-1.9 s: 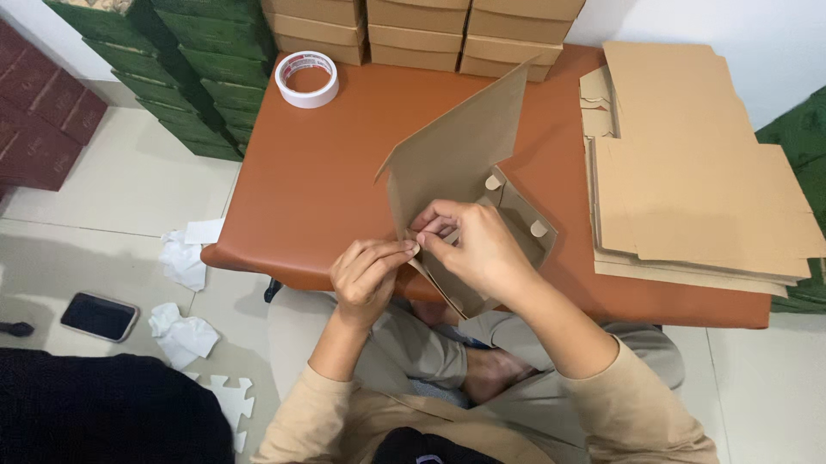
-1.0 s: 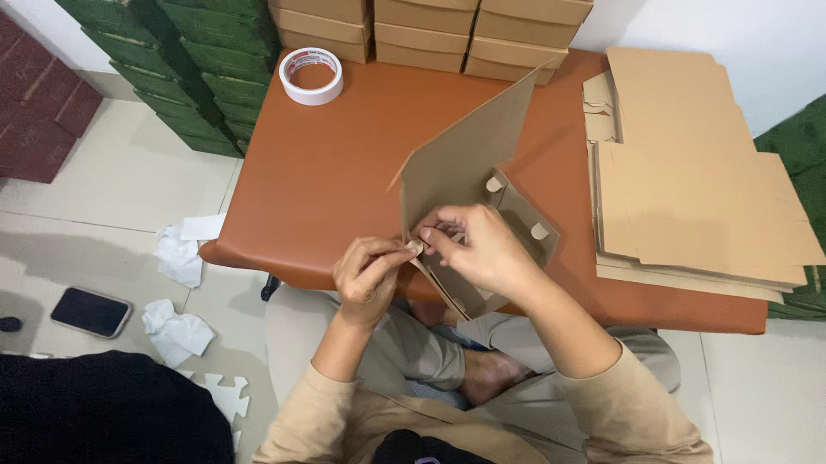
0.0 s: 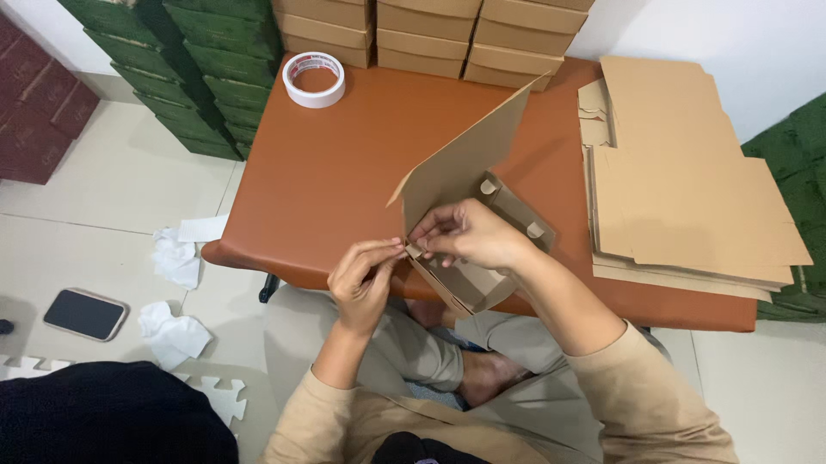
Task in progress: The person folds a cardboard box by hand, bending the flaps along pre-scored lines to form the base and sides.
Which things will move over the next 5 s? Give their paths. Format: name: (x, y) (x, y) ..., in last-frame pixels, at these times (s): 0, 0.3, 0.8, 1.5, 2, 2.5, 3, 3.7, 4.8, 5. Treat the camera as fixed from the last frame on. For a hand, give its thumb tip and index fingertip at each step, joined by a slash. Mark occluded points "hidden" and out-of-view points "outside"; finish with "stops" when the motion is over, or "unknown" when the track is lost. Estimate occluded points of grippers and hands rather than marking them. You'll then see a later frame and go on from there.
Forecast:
brown cardboard box with hinged lid: (471, 197) (470, 196) (466, 198) (465, 197) (479, 191) (485, 184) (481, 192) (504, 189) (518, 198) (519, 199)
left hand: (402, 245)/(402, 248) (406, 247)/(401, 244) (403, 248)/(403, 246) (413, 255)/(409, 235) (414, 214)/(402, 180) (416, 218)/(417, 187) (415, 209)/(415, 191) (433, 214)/(434, 211) (437, 217)/(436, 224) (439, 214)/(438, 219)
right hand: (422, 248)/(414, 241) (421, 250)/(414, 244) (414, 247)/(412, 246) (433, 257)/(444, 268) (451, 244)/(457, 223) (449, 192)/(437, 175) (453, 202)/(458, 164) (439, 215)/(447, 216) (444, 216)/(450, 212) (441, 209)/(442, 207)

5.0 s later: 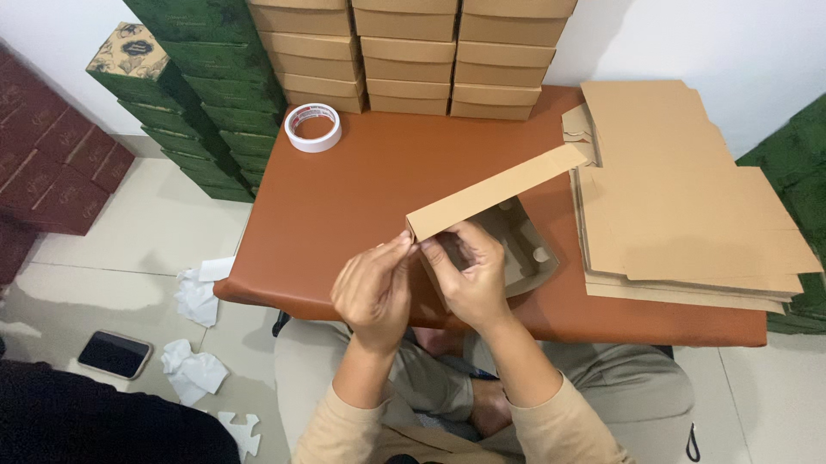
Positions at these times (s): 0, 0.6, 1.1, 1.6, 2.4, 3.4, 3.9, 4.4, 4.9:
brown cardboard box with hinged lid: (488, 223) (481, 225) (482, 235) (478, 234) (544, 236) (525, 241) (517, 241) (506, 245) (501, 245)
left hand: (413, 242)/(412, 246) (412, 246)/(384, 194) (381, 227)/(390, 187) (393, 184)/(392, 141) (545, 215)/(553, 231) (513, 244)/(487, 213) (506, 254)/(474, 223) (498, 265)/(439, 215) (495, 265)/(444, 213)
right hand: (418, 237)/(419, 235) (414, 240)/(411, 220) (433, 254)/(431, 234) (547, 181)/(562, 168) (574, 213)/(582, 205) (562, 240)/(568, 235) (559, 246)/(559, 243) (570, 250)/(560, 253) (566, 258)/(550, 257)

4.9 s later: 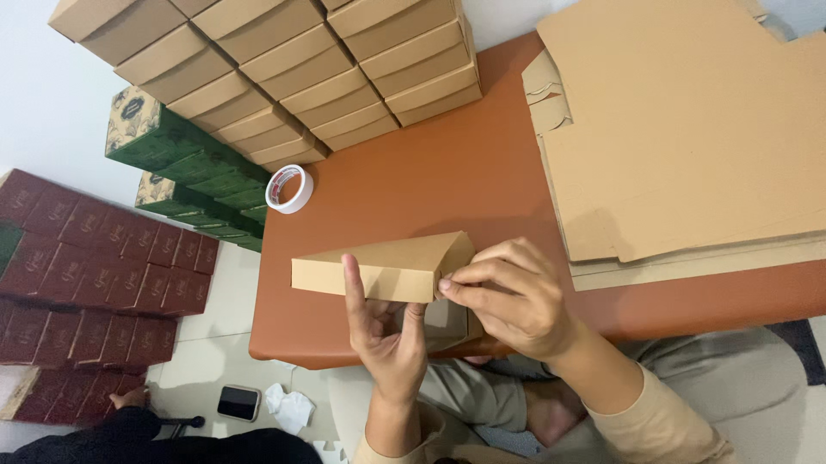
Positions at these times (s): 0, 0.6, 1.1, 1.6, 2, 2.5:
brown cardboard box with hinged lid: (400, 284) (389, 296) (390, 259) (381, 268) (372, 260) (405, 241)
left hand: (420, 296)/(345, 262) (345, 313)/(308, 293) (331, 259)/(312, 222) (303, 249)/(304, 222) (304, 248)/(293, 212) (349, 263)/(344, 243)
right hand: (458, 286)/(444, 287) (449, 282)/(457, 280) (406, 218)/(435, 175) (435, 183)/(419, 176) (417, 205)/(413, 161) (457, 222)/(461, 224)

